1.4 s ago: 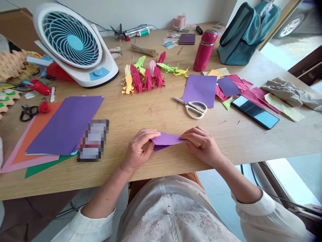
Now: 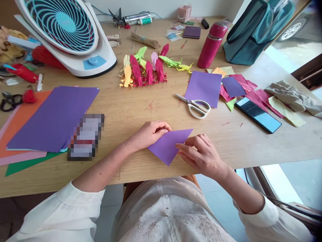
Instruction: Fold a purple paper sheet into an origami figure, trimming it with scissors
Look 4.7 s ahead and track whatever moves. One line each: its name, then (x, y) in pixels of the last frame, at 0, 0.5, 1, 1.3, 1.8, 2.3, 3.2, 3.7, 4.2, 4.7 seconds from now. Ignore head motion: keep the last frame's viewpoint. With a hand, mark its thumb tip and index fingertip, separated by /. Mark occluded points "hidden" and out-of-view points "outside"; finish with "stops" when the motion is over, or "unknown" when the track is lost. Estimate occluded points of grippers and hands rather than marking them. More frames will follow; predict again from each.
purple paper folded into a triangle: (169, 145) (163, 143) (162, 141) (162, 142) (162, 144) (167, 143) (160, 141) (160, 139) stops
left hand: (167, 131)/(172, 135) (163, 129)/(169, 132) (167, 154)/(166, 145) (158, 146)/(162, 147) (159, 148)/(160, 147) (158, 149)/(161, 152) (166, 149)/(175, 148) (173, 148)/(181, 144) (170, 148)/(183, 143) (169, 148)/(183, 143)
right hand: (183, 151)/(176, 147) (173, 152)/(167, 152) (169, 147)/(167, 148) (175, 149)/(171, 143) (188, 141)/(185, 142) (183, 143)/(181, 144) (190, 147)/(187, 146) (195, 153)/(189, 145) stops

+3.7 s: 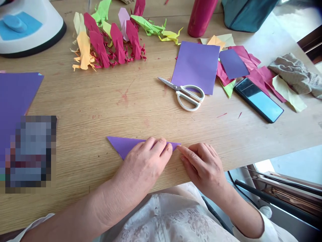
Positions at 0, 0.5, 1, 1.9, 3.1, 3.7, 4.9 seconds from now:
purple paper folded into a triangle: (141, 145) (139, 143) (140, 143) (140, 143) (154, 154) (149, 155) (136, 149)
left hand: (158, 155)/(169, 147) (155, 156)/(172, 146) (153, 155)/(171, 146) (154, 155)/(160, 159) (150, 142)/(149, 148) (150, 152)/(150, 156) (133, 154)/(137, 147)
right hand: (186, 157)/(178, 149) (184, 156)/(177, 147) (187, 157)/(180, 146) (187, 154)/(180, 145) (181, 146)/(179, 144) (175, 147)/(173, 149) (152, 133)/(148, 138)

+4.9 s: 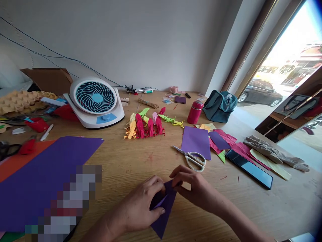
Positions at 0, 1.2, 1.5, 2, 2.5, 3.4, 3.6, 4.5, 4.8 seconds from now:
purple paper folded into a triangle: (164, 202) (163, 189) (166, 183) (167, 174) (152, 183) (161, 193) stops
left hand: (159, 208)/(164, 200) (160, 178)/(163, 183) (162, 176)/(166, 182) (163, 175)/(165, 177) (168, 176)/(168, 178) (167, 176)/(176, 168) (167, 176)/(176, 168) (166, 177)/(168, 178) (166, 177)/(167, 178)
right hand: (176, 187)/(174, 191) (168, 178)/(169, 177) (170, 177)/(170, 176) (172, 175)/(171, 170) (172, 174)/(172, 170) (173, 171)/(172, 170) stops

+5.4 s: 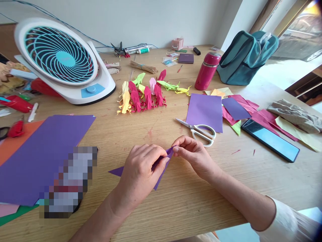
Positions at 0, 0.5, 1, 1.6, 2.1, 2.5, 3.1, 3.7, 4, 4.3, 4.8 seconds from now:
left hand: (164, 156)/(166, 160) (163, 155)/(163, 160) (159, 153)/(156, 160) (159, 154)/(155, 161) (159, 154)/(155, 161) (160, 155)/(159, 154) (161, 155)/(162, 162) (162, 155)/(164, 160) (162, 155)/(164, 160) (162, 154)/(163, 161) (161, 153)/(161, 161)
right hand: (173, 148)/(174, 149) (174, 146)/(175, 149) (174, 146)/(176, 150) (174, 146)/(177, 151) (175, 147)/(177, 151) (175, 146)/(178, 150) (169, 154)/(172, 153) (169, 152)/(172, 155) (169, 152)/(173, 155) (169, 152)/(173, 156) (174, 145)/(174, 158)

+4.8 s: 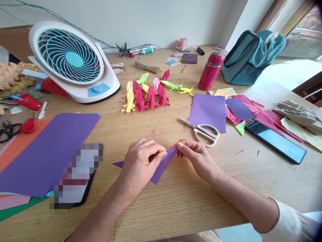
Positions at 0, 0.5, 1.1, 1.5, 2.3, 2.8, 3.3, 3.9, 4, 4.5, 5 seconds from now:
purple paper folded into a triangle: (160, 167) (159, 170) (162, 170) (162, 158) (162, 158) (161, 158) (161, 158) (158, 168) (159, 173) (165, 182) (164, 176)
left hand: (165, 151)/(165, 159) (165, 154)/(165, 159) (166, 157)/(166, 161) (157, 149)/(156, 152) (155, 149)/(148, 153) (156, 149)/(148, 154) (156, 148)/(155, 148) (155, 155)/(152, 161) (157, 158)/(153, 164) (166, 164)/(162, 168) (160, 162)/(156, 163)
right hand: (177, 143)/(177, 156) (171, 152)/(174, 157) (172, 157)/(173, 161) (176, 149)/(178, 155) (177, 150)/(180, 156) (177, 150)/(181, 156) (178, 150)/(183, 157) (173, 160)/(176, 164) (171, 163)/(174, 166) (172, 167)/(173, 170) (174, 164)/(175, 168)

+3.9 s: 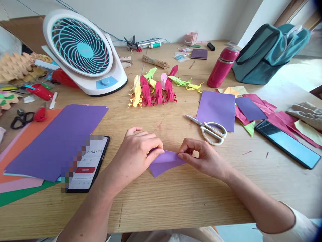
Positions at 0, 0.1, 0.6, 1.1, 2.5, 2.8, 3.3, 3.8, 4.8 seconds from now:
purple paper folded into a triangle: (165, 162) (165, 167) (170, 177) (170, 170) (171, 174) (170, 174) (171, 172) (172, 172) (175, 174)
left hand: (162, 149)/(158, 155) (164, 152)/(159, 158) (171, 159)/(167, 162) (165, 157)/(162, 157) (166, 155)/(164, 160) (167, 155)/(165, 155) (162, 163)/(168, 159) (165, 167)/(169, 159) (168, 172)/(172, 160)
right hand: (179, 155)/(182, 159) (177, 158)/(180, 162) (178, 162)/(179, 165) (180, 160)/(180, 164) (181, 162)/(178, 160) (180, 159)/(173, 162) (180, 159)/(174, 163) (179, 159)/(173, 163) (184, 160)/(175, 162)

